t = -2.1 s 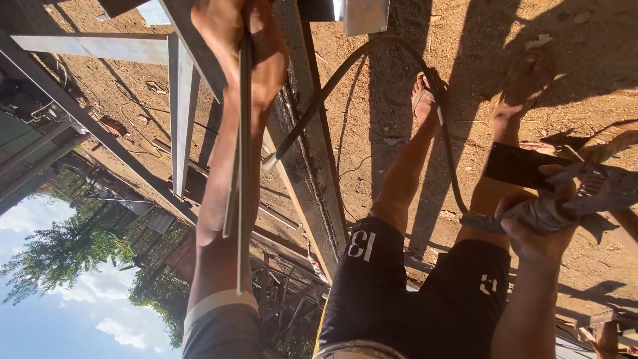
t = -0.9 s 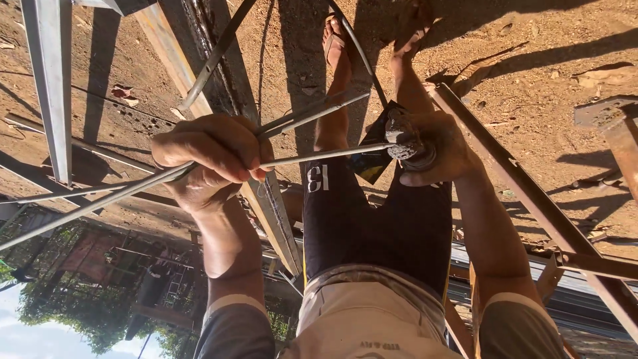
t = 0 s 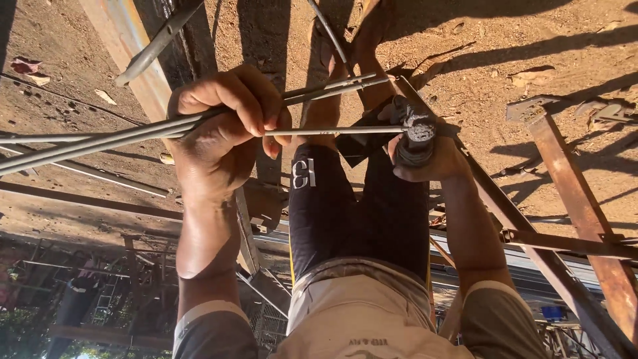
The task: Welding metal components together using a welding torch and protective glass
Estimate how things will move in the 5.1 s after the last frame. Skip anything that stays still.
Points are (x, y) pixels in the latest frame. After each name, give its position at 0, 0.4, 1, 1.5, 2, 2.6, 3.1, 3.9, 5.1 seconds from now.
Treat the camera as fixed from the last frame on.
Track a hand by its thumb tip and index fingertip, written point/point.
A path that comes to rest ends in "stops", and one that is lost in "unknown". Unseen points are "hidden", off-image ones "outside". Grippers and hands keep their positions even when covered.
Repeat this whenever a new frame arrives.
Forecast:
welding electrode holder: (415, 135) (386, 150) (350, 168) (347, 170) (350, 167) (467, 186) (391, 169) (423, 161) (565, 107)
dark rectangular welding glass: (367, 135) (353, 138) (325, 143) (334, 133) (341, 127) (419, 158) (394, 137) (401, 134) (329, 108)
bunch of welding rods: (209, 120) (170, 146) (168, 155) (151, 157) (160, 146) (201, 105) (133, 91) (203, 139) (289, 114)
single welding rod: (219, 135) (184, 160) (181, 170) (173, 179) (167, 162) (316, 146) (198, 129) (205, 50) outside
left hand: (257, 122)/(258, 129) (178, 160)/(194, 168) (156, 165)/(172, 181) (137, 162)/(144, 184) (158, 157)/(163, 171) (210, 92)/(221, 105) (65, 86)/(104, 96) (236, 128)/(258, 121) (314, 118)/(308, 118)
right hand: (393, 173)/(392, 159) (368, 177)/(369, 136) (334, 185)/(340, 138) (345, 157)/(346, 132) (351, 161)/(354, 126) (425, 204)/(432, 154) (396, 182)/(413, 134) (396, 177)/(412, 132) (515, 151)/(524, 130)

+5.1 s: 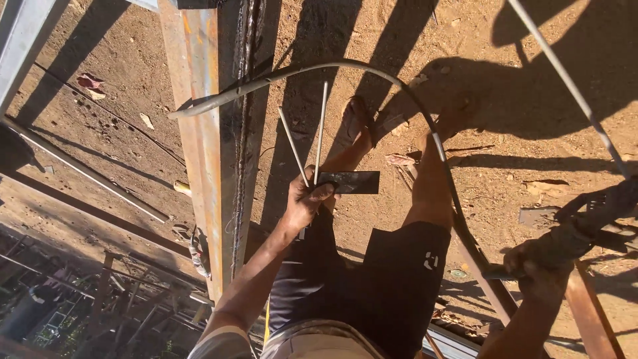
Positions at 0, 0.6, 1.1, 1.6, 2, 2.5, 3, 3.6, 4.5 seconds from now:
welding electrode holder: (578, 231) (562, 129) (549, 55) (549, 64) (548, 22) (541, 9) (537, 8) (526, 18) (520, 19)
dark rectangular welding glass: (349, 182) (322, 101) (295, 89) (268, 77) (267, 87) (274, 54) (317, 63) (354, 73) (358, 82)
bunch of welding rods: (310, 179) (283, 121) (317, 94) (268, 130) (262, 130) (261, 102) (279, 89) (280, 97) (290, 97)
single welding rod: (568, 80) outside outside outside outside outside outside outside outside
left hand: (333, 188)/(327, 187) (308, 120)/(288, 96) (294, 128)/(302, 116) (281, 107)/(275, 97) (269, 107)/(272, 83) (290, 61)/(280, 35) (309, 77)/(292, 47) (324, 88)/(307, 50) (326, 93)/(314, 60)
right hand: (527, 263)/(537, 245) (533, 146)/(535, 132) (514, 94)/(523, 61) (515, 90)/(524, 76) (511, 47)/(529, 37) (503, 43)/(505, 45) (499, 47)/(505, 49) (490, 53)/(493, 47) (483, 51)/(485, 53)

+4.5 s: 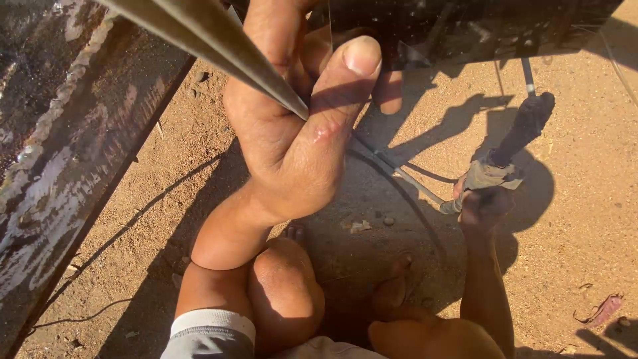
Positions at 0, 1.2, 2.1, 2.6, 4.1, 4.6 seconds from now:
dark rectangular welding glass: (464, 28) (452, 35) (458, 40) (455, 39) (456, 34) (453, 34)
bunch of welding rods: (244, 62) (243, 65) (224, 72) (222, 73) (243, 65) (246, 63)
single welding rod: (526, 72) (508, 78) (509, 81) (513, 82) (520, 77) (522, 77)
left hand: (363, 50)/outside (360, 55)/outside (356, 59)/outside stops
right hand: (469, 186)/(459, 196) (467, 187)/(472, 174) (465, 188)/(462, 185) (467, 185)/(465, 175) (467, 183)/(461, 178) (467, 180)/(462, 187)

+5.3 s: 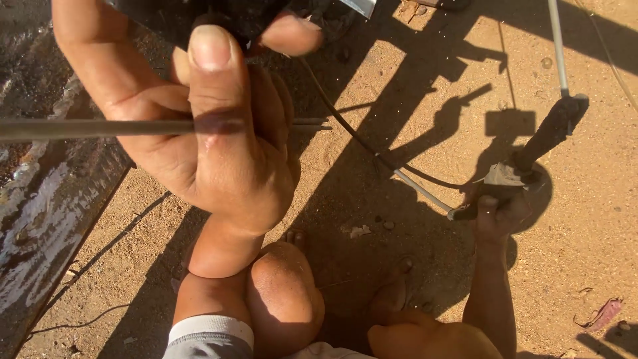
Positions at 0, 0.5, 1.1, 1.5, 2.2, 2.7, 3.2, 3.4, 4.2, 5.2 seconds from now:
welding electrode holder: (520, 162) (507, 157) (514, 152) (515, 150) (522, 157) (517, 152) (523, 143) (523, 141) (520, 140) (524, 143)
dark rectangular welding glass: (204, 18) (203, 8) (467, 21) (468, 20) (213, 6) (211, 2) (452, 7) (466, 8) (463, 10) outside
bunch of welding rods: (174, 128) (167, 123) (258, 79) (261, 78) (165, 105) (162, 108) (250, 69) (267, 67) (268, 66) (164, 98)
single welding rod: (557, 42) (527, 26) (543, 76) (544, 73) (546, 29) (532, 24) (545, 51) (545, 57) (541, 56) (534, 14)
left hand: (223, 45)/outside (195, 40)/outside (373, 75)/outside (376, 73)/outside (228, 23)/outside (197, 30)/outside (360, 52)/outside (374, 59)/outside (371, 62)/outside (211, 16)/outside
right hand: (487, 192)/(472, 194) (482, 186)/(463, 190) (483, 180)/(479, 171) (484, 181)/(475, 176) (495, 189)/(508, 161) (489, 185)/(497, 162) (492, 179)/(498, 158) (492, 177)/(492, 163) (490, 174)/(491, 162) (494, 181)/(491, 165)

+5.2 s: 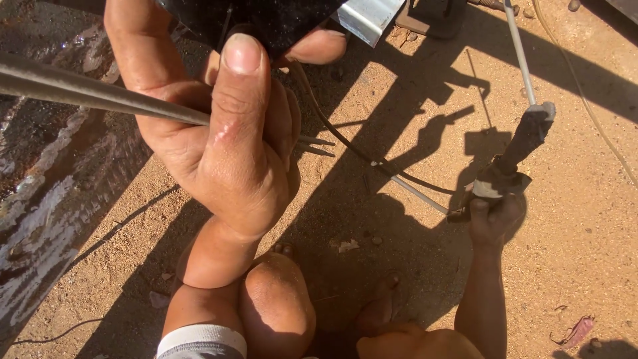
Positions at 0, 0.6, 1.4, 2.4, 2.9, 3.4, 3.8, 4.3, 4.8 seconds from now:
welding electrode holder: (508, 166) (505, 162) (513, 171) (507, 156) (504, 158) (522, 182) (505, 176) (497, 189) (501, 183)
dark rectangular welding glass: (249, 22) (469, 43) (244, 23) (475, 42) (474, 47) (201, 15) (206, 15) (342, 81) outside
bunch of welding rods: (179, 113) (284, 88) (186, 111) (287, 91) (293, 90) (172, 117) (171, 129) (216, 155) (127, 186)
single welding rod: (518, 48) (527, 83) (532, 53) (533, 89) (550, 74) (569, 56) (531, 50) (492, 48) (478, 60)
left hand: (239, 40)/outside (381, 91)/(347, 1) (238, 35)/outside (383, 86)/outside (383, 86)/(380, 6) (216, 45)/outside (212, 52)/outside (290, 112)/(256, 61) (35, 98)/outside
right hand: (481, 201)/(477, 184) (478, 193)/(484, 178) (485, 200)/(484, 185) (478, 183)/(473, 179) (479, 188)/(472, 181) (492, 207)/(494, 187) (481, 206)/(488, 177) (482, 220)/(471, 225) (478, 212)/(487, 202)

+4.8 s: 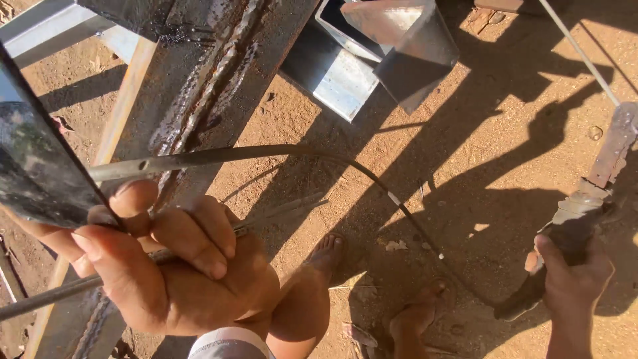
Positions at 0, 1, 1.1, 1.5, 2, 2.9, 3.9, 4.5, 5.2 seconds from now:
welding electrode holder: (583, 209) outside outside outside outside (255, 283) (265, 277) (272, 280) (274, 273)
single welding rod: (576, 48) outside outside outside (400, 334) hidden hidden hidden hidden
right hand: (541, 238)/(557, 229) outside outside outside outside (211, 316)/(216, 307) (230, 307)/(230, 299) (243, 305)/(239, 307) (238, 307)/(246, 290)

